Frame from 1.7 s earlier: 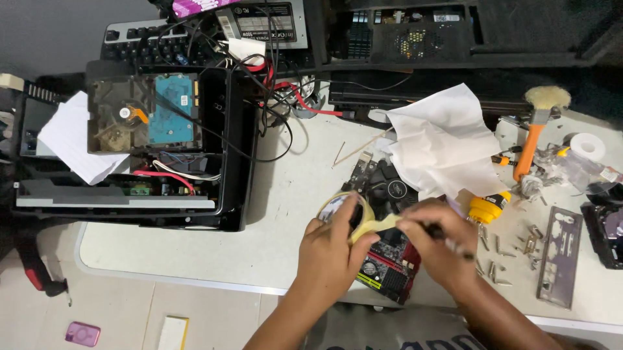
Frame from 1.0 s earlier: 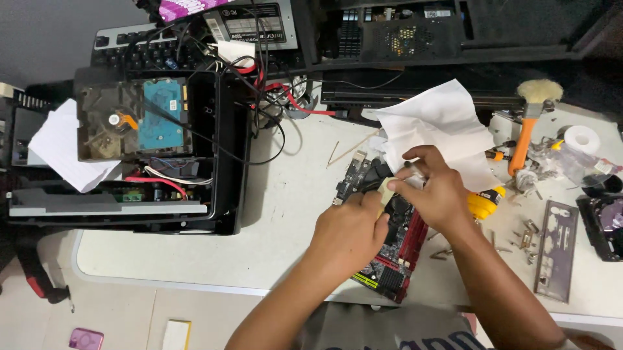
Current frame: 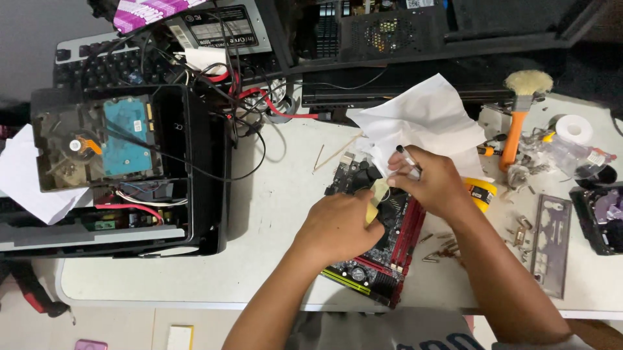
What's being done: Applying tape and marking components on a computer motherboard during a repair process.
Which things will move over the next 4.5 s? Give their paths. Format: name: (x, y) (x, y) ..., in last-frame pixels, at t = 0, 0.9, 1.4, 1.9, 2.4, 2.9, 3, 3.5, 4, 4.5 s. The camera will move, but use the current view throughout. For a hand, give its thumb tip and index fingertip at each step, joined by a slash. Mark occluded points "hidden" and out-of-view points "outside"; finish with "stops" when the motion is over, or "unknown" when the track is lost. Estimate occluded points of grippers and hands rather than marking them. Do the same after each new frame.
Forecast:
roll of yellow masking tape: (369, 211) (368, 208) (365, 218) (368, 225) (356, 227) (352, 231) (353, 232) (366, 250) (172, 179) (133, 118)
black and clear pen: (409, 163) (395, 166) (386, 181) (385, 172) (383, 173) (381, 173) (380, 172) (380, 172) (385, 178) (398, 167)
left hand: (377, 222)/(369, 197) (378, 223)/(360, 175) (381, 215)/(356, 188) (381, 231)/(374, 215) (384, 238)/(381, 232) (382, 244)/(384, 237) (382, 244)/(386, 237) (406, 271)/(404, 267) (234, 184)/(199, 152) (254, 149)/(235, 128)
right hand: (392, 184)/(393, 165) (380, 178)/(382, 162) (370, 195)/(381, 174) (370, 192)/(386, 179) (370, 193)/(384, 177) (368, 192)/(384, 179) (369, 192)/(383, 181) (370, 193)/(383, 175) (372, 187)/(385, 152) (384, 170)/(391, 157)

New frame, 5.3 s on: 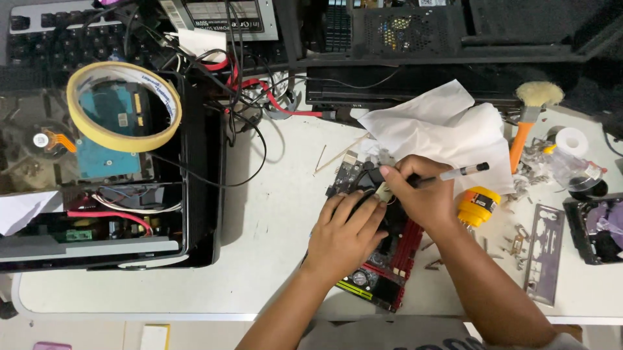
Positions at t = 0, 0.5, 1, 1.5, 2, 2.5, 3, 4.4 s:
black and clear pen: (440, 177) (432, 182) (427, 184) (436, 183) (435, 181) (433, 181) (433, 184) (451, 190)

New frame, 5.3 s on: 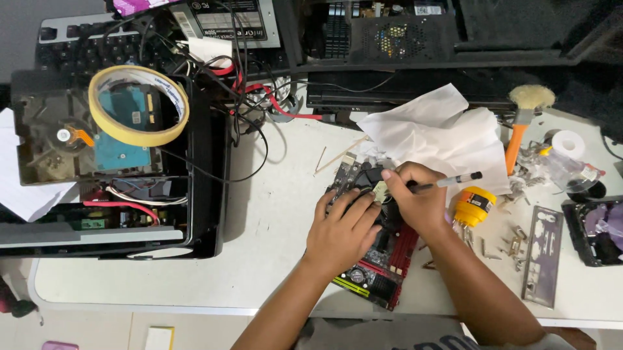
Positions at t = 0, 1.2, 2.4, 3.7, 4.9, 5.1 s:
left hand: (380, 224)/(379, 204) (382, 225)/(380, 205) (357, 214)/(377, 207) stops

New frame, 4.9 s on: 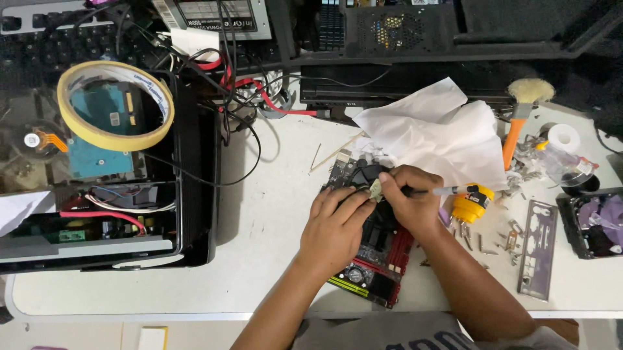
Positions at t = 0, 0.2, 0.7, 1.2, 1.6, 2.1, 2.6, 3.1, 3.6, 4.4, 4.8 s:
black and clear pen: (428, 192) (431, 189) (444, 191) (437, 184) (433, 185) (433, 187) (442, 186) (436, 185) (431, 187) (435, 182) (436, 183)

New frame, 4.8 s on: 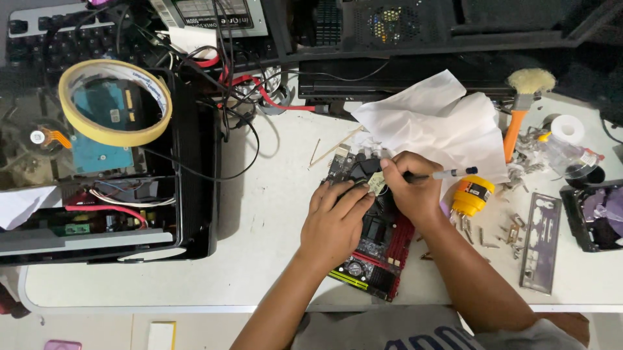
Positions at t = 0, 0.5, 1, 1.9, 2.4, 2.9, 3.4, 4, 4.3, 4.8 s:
black and clear pen: (432, 176) (435, 174) (434, 175) (443, 182) (432, 182) (435, 186) (426, 180) stops

